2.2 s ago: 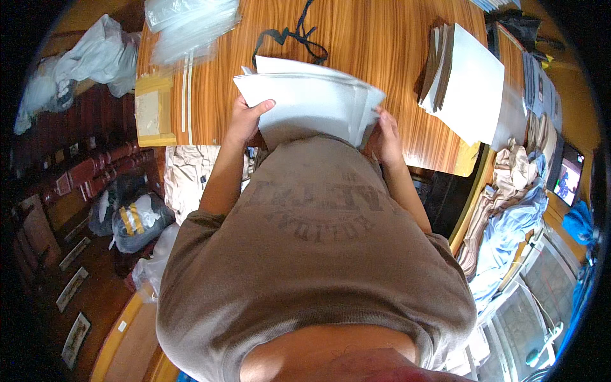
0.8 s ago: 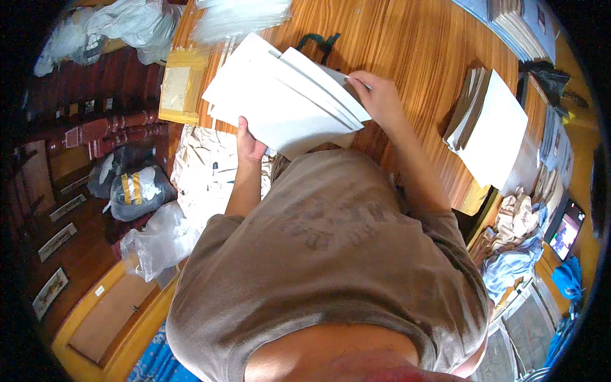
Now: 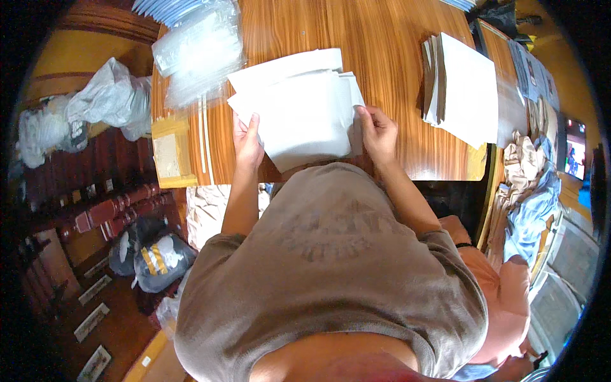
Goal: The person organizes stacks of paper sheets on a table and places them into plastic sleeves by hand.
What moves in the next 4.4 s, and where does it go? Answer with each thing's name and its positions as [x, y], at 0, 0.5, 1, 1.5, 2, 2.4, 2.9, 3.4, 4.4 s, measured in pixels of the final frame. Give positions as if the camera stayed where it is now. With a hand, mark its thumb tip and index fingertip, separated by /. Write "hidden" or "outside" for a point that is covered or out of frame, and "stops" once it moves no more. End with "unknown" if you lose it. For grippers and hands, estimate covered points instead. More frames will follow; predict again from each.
small stack of white paper sheets: [298, 110] [312, 123] [278, 136] [283, 136] [323, 120] [353, 94] [466, 95] [470, 88] [460, 76]
single translucent white sheet: [354, 113] [465, 87] hidden hidden hidden hidden hidden hidden hidden
left hand: [257, 113]/[250, 100] [272, 111]/[275, 104] [236, 151]/[274, 111] [276, 140]/[269, 115] [292, 123]/[286, 106] [324, 104]/[323, 91] [441, 97]/[424, 72] [449, 95]/[432, 78] [160, 104]/[160, 102]
right hand: [360, 109]/[360, 107] [566, 147]/[569, 142] [301, 131]/[323, 104] [312, 158]/[337, 123] [330, 131]/[339, 122] [397, 106]/[405, 102] [486, 112]/[497, 109] [491, 102]/[488, 101] [201, 51]/[200, 39]

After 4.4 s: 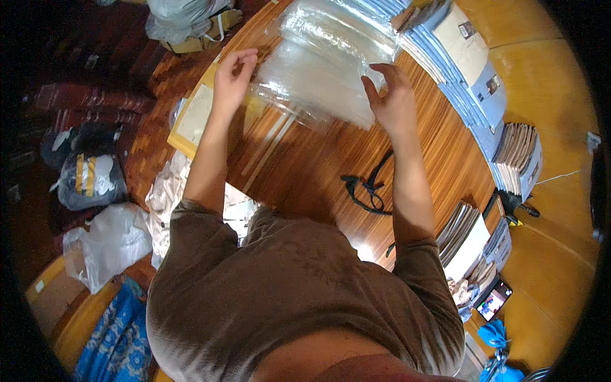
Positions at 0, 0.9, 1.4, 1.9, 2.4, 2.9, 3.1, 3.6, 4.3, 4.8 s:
narrow bundle of clear plastic sleeves: [339, 33] [345, 32] [444, 124] [444, 141] stops
wide stack of clear plastic sleeves: [313, 80] [325, 84] [335, 67] [333, 68] [318, 102] [318, 103] [317, 103] [318, 94] [316, 102] [314, 105]
left hand: [255, 59]/[253, 54] [302, 67]/[283, 37] [301, 67]/[292, 40] [301, 56]/[279, 49] [278, 109]/[270, 101] [291, 162]/[307, 138] [290, 155]/[304, 136] [295, 137]/[303, 121] [291, 144]/[309, 129] [294, 146]/[310, 127]
right hand: [367, 79]/[376, 67] [352, 22]/[367, 16] [459, 131]/[468, 134] [372, 77]/[383, 84] [350, 119]/[367, 111] [319, 168]/[322, 140] [326, 161]/[323, 145] [326, 141]/[327, 120] [316, 152]/[312, 137] [321, 154]/[318, 134]

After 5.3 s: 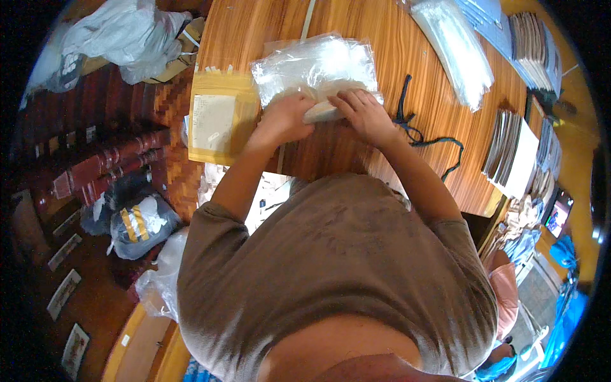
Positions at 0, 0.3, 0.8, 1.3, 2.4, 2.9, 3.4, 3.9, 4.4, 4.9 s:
wide stack of clear plastic sleeves: [317, 76] [322, 83] [322, 81] [324, 77] [321, 91] [308, 102] [303, 90] [304, 90] [305, 84] [294, 83]
left hand: [307, 129]/[314, 104] [316, 126]/[331, 99] [313, 119]/[324, 89] [315, 106]/[317, 83] [313, 147]/[314, 146] [290, 112]/[237, 94] [259, 77]/[232, 48] [264, 76]/[234, 49] [234, 66]/[213, 46] [360, 141]/[344, 103]
right hand: [343, 121]/[335, 97] [344, 120]/[338, 98] [346, 110]/[339, 92] [341, 105]/[334, 82] [334, 130]/[344, 99] [323, 128]/[329, 103] [348, 89]/[369, 79] [351, 89]/[382, 81] [356, 88]/[382, 77] [351, 67]/[366, 37]

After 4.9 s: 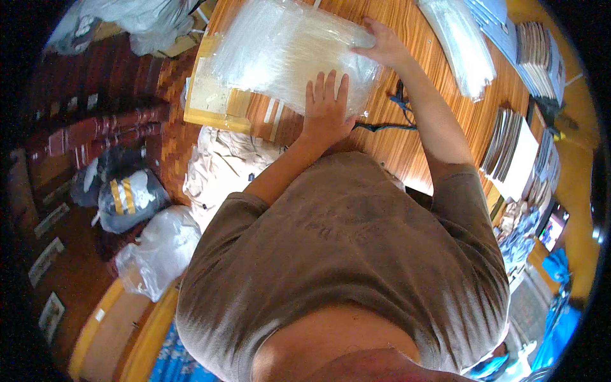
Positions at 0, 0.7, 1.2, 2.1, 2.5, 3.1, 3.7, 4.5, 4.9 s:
wide stack of clear plastic sleeves: [296, 55] [294, 79] [294, 73] [302, 79] [303, 78] [295, 73] [306, 80] [301, 79] [299, 73]
dark green fabric strip: [396, 126] [396, 126] [396, 126] [379, 152] [401, 156] stops
left hand: [357, 117]/[344, 76] [340, 122]/[334, 101] [341, 115]/[326, 89] [322, 107]/[312, 86] [323, 109]/[315, 88] [323, 107]/[322, 86] [323, 100]/[319, 83] [320, 105]/[319, 84] [316, 101]/[316, 77]
right hand: [353, 47]/[370, 21] [351, 75]/[361, 49] [351, 95]/[340, 87] [380, 154]/[375, 148] [350, 99]/[334, 84] [337, 91]/[328, 80] [346, 110]/[341, 106] [332, 98]/[323, 82] [326, 90]/[317, 76]

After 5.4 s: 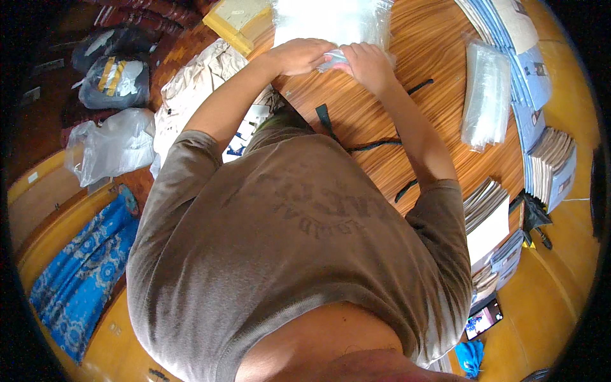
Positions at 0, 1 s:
left hand: [326, 58]/[334, 46] [325, 50]/[320, 29]
right hand: [335, 67]/[342, 49] [342, 73]/[342, 64]

